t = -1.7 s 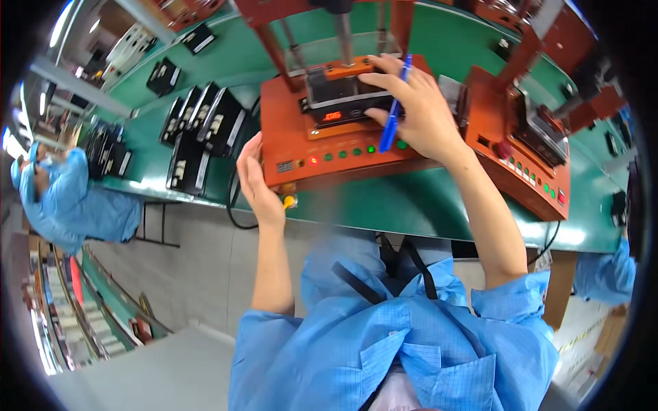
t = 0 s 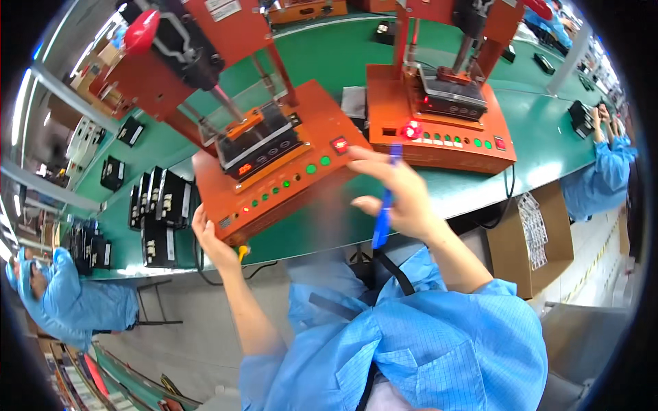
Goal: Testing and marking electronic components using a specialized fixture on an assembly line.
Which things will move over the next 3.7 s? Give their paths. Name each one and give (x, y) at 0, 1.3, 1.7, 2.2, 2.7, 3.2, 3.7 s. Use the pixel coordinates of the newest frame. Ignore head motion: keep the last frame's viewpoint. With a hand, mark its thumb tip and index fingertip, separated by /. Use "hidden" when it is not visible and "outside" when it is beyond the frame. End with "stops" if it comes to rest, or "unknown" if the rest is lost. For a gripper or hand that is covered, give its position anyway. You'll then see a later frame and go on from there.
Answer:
blue pen: (388, 197) (478, 115) (481, 118) (484, 114) (478, 117) (479, 115) hidden
left hand: (207, 219)/(206, 201) (202, 222)/(201, 204) (210, 212)/(197, 199) (271, 158)/(223, 132) (261, 159)/(220, 134) stops
right hand: (356, 192)/(356, 154) (462, 109)/(466, 84) (466, 108)/(469, 84) (468, 105)/(471, 83) (461, 109)/(466, 84) (460, 110)/(467, 85) unknown

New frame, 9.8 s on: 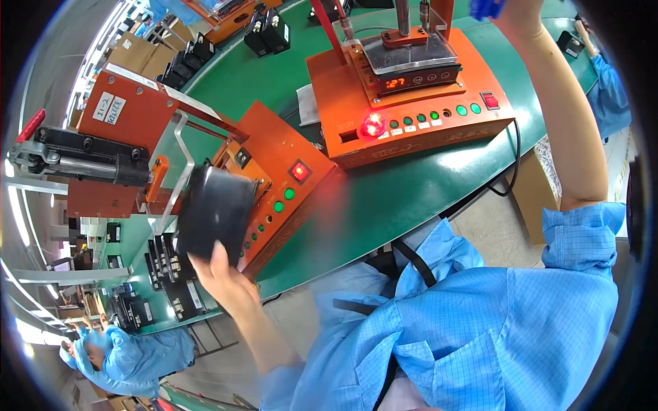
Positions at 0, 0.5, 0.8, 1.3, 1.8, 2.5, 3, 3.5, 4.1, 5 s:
blue pen: hidden hidden hidden (497, 21) (471, 62) (404, 241) (460, 234) (456, 227) hidden hidden
black display module: (216, 216) (306, 262) (312, 225) stops
black display module: (411, 65) (411, 65) (411, 65) (411, 65) (407, 50) (363, 207) (347, 219) stops
black display module: (183, 298) (183, 298) (183, 298) (183, 298) (207, 324) (236, 166) (233, 180) stops
black display module: hidden hidden hidden hidden hidden (275, 45) (275, 45) (275, 45) hidden (360, 44)
left hand: (213, 246)/(200, 227) (355, 263)/(292, 279) (359, 252)/(316, 239) (208, 301)/(188, 316) (213, 332)/(204, 344) (249, 183)/(222, 158) (244, 250)/(218, 224) unknown

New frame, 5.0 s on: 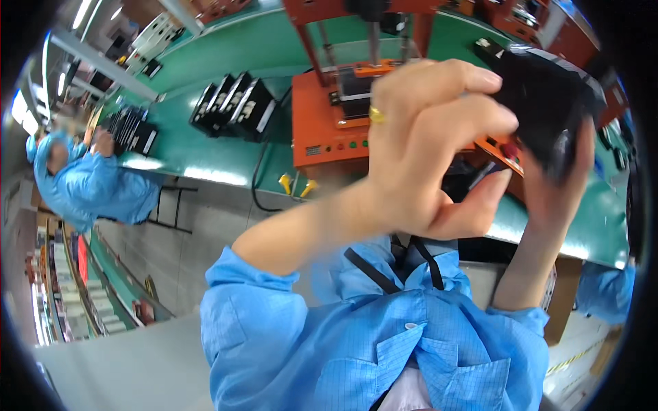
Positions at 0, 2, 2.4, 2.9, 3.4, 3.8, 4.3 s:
blue pen: hidden (521, 201) (493, 245) (510, 218) (497, 224) (508, 218) (485, 186)
black display module: (421, 175) (421, 175) (445, 170) (444, 173) (445, 172) (444, 172) (434, 173)
black display module: (461, 180) (461, 180) (447, 194) (443, 198) (439, 198) (441, 197) (431, 202)
black display module: (545, 108) (543, 137) stops
left hand: (493, 149)/(498, 86) (394, 220)/(383, 165) (429, 209)/(416, 155) (430, 211)/(420, 159) stops
right hand: (568, 126)/(559, 86) (506, 184)/(510, 148) (471, 227)/(480, 194) (486, 183)/(476, 216) (460, 187)/(462, 212) (477, 178)/(468, 205) (448, 157)/(450, 177)

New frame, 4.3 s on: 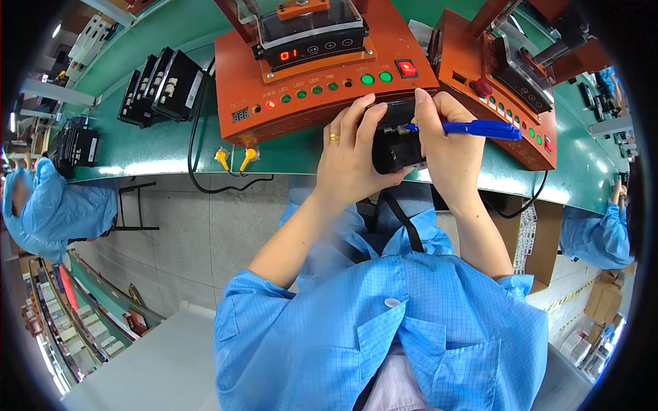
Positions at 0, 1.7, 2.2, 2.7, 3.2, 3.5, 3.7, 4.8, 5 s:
blue pen: (465, 128) outside (445, 206) (437, 214) (467, 177) (379, 64) (351, 48) (371, 44) (372, 45)
black display module: (399, 117) hidden outside stops
black display module: (399, 151) hidden outside stops
black display module: hidden outside (459, 114) (124, 156) (146, 134) stops
left hand: (396, 165)/(381, 105) (205, 10)/outside (338, 236)/(280, 141) (130, 165)/(109, 171) (161, 132)/(139, 111) (230, 29)/(243, 34) (252, 39)/(258, 49) (267, 36)/(266, 47) (268, 36)/(266, 47)
right hand: (415, 96)/(420, 120) outside (435, 153)/(497, 101) (401, 205)/(420, 167) (446, 154)/(459, 130) (353, 61)/(353, 12) (332, 53)/(321, 21) (354, 47)/(329, 20) (355, 48)/(331, 19)

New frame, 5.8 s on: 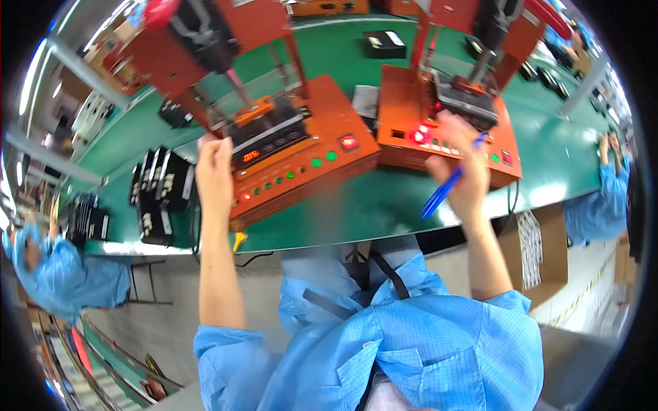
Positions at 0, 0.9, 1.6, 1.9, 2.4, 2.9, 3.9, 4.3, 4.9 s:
blue pen: (452, 179) (492, 132) (496, 132) (498, 132) (489, 131) stops
left hand: (227, 140)/(230, 148) (217, 143)/(224, 148) (211, 148)/(218, 151) (209, 148)/(217, 153) (209, 149)/(217, 153) (236, 151)/(219, 130) (263, 150)/(227, 124) stops
right hand: (431, 154)/(441, 125) (478, 123)/(480, 96) (482, 131)/(482, 100) (485, 130)/(482, 101) (471, 127)/(481, 99) (472, 120)/(481, 97) stops

